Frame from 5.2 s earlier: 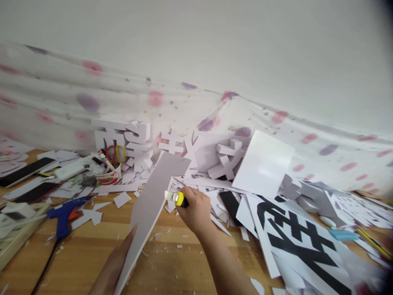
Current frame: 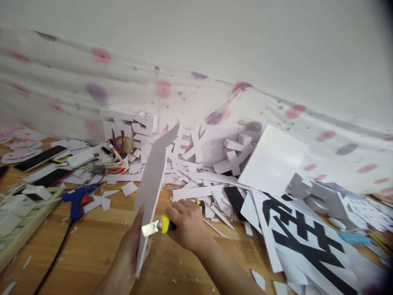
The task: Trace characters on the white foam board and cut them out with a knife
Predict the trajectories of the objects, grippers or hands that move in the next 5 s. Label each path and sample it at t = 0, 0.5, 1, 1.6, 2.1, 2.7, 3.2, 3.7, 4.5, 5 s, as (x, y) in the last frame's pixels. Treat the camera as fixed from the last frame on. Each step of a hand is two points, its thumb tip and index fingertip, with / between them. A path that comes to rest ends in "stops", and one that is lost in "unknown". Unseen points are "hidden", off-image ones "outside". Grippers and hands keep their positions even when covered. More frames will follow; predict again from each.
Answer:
white foam board with traced outlines: hidden hidden (151, 190) (146, 182) (147, 178) (129, 173) (140, 181) (164, 185) (172, 200) (167, 200)
yellow and black utility knife: (165, 224) (167, 215) (183, 186) (199, 200) (192, 206) (192, 207) (180, 223) (198, 217) (207, 225) (204, 221)
right hand: (172, 218)/(171, 218) (173, 213)/(171, 213) (184, 188)/(184, 188) (195, 200)/(196, 201) (188, 207)/(189, 206) (182, 205)/(184, 209) (179, 206)/(184, 217) (197, 202)/(201, 208) (203, 213)/(208, 220) (201, 208)/(205, 212)

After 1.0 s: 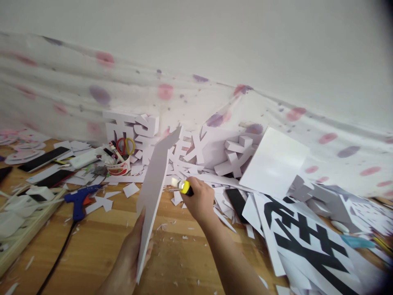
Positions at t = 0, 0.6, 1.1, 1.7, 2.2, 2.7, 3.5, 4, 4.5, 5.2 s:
white foam board with traced outlines: (153, 192) (148, 183) (149, 179) (132, 175) (142, 183) (166, 187) (174, 201) (169, 202) (161, 225) (143, 229)
yellow and black utility knife: (185, 188) (201, 201) (193, 208) (193, 209) (182, 225) (200, 219) (209, 227) (206, 224) (207, 223) (209, 222)
left hand: (151, 216)/(145, 227) (161, 227)/(155, 223) (158, 225)/(152, 221) (159, 224)/(150, 223) (166, 225)/(163, 224) (142, 217)/(136, 231) (144, 205)/(145, 202) (139, 212)/(141, 208) (146, 265)/(147, 261) (184, 266)/(195, 235)
right hand: (186, 190)/(186, 190) (196, 202)/(197, 203) (190, 209)/(191, 208) (184, 207)/(186, 211) (181, 207)/(186, 219) (199, 204)/(203, 210) (205, 215)/(210, 222) (202, 210)/(207, 215) unknown

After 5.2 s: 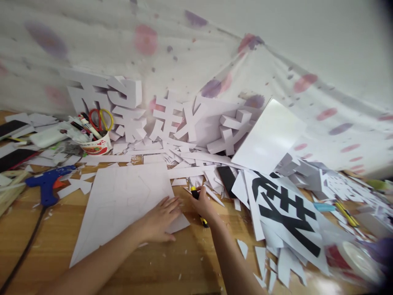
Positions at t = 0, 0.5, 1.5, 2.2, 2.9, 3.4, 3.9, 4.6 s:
white foam board with traced outlines: (128, 210) (120, 206) (110, 222) stops
yellow and black utility knife: (198, 199) (203, 200) (184, 201) (183, 202) (183, 201) (182, 201) (183, 203) (185, 204)
left hand: (171, 241)/(183, 212) (181, 207)/(186, 192) (175, 216)/(181, 204) stops
right hand: (191, 197)/(194, 189) (198, 197)/(197, 196) (188, 208)/(185, 194) (187, 210)/(185, 195) unknown

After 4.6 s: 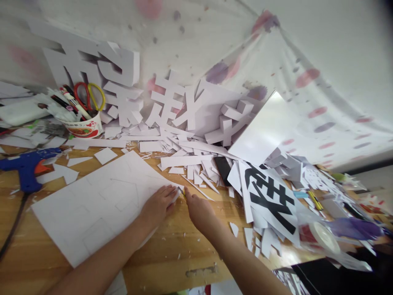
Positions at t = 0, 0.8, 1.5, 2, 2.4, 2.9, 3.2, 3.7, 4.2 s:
yellow and black utility knife: (183, 192) (186, 196) (192, 198) (182, 190) (182, 190) (181, 190) (181, 190) (184, 193) (191, 201)
right hand: (193, 203)/(186, 188) (196, 207)/(188, 191) (193, 204)/(191, 189) (186, 199)/(184, 184) (187, 200)/(185, 184) (187, 201)/(184, 183) (188, 200)/(183, 184) (194, 204)/(185, 188) (197, 207)/(192, 193)

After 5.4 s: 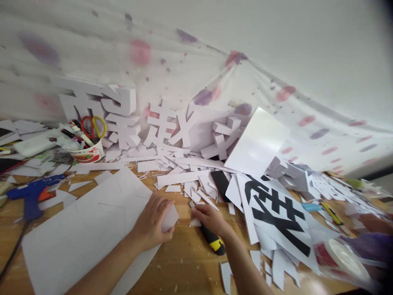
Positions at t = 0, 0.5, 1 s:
white foam board with traced outlines: (97, 234) (96, 234) (110, 229)
left hand: (168, 223)/(176, 203) (169, 224)/(176, 207) (174, 224)/(176, 194)
right hand: (191, 208)/(193, 216) (194, 218)/(196, 217) (174, 210)/(174, 216)

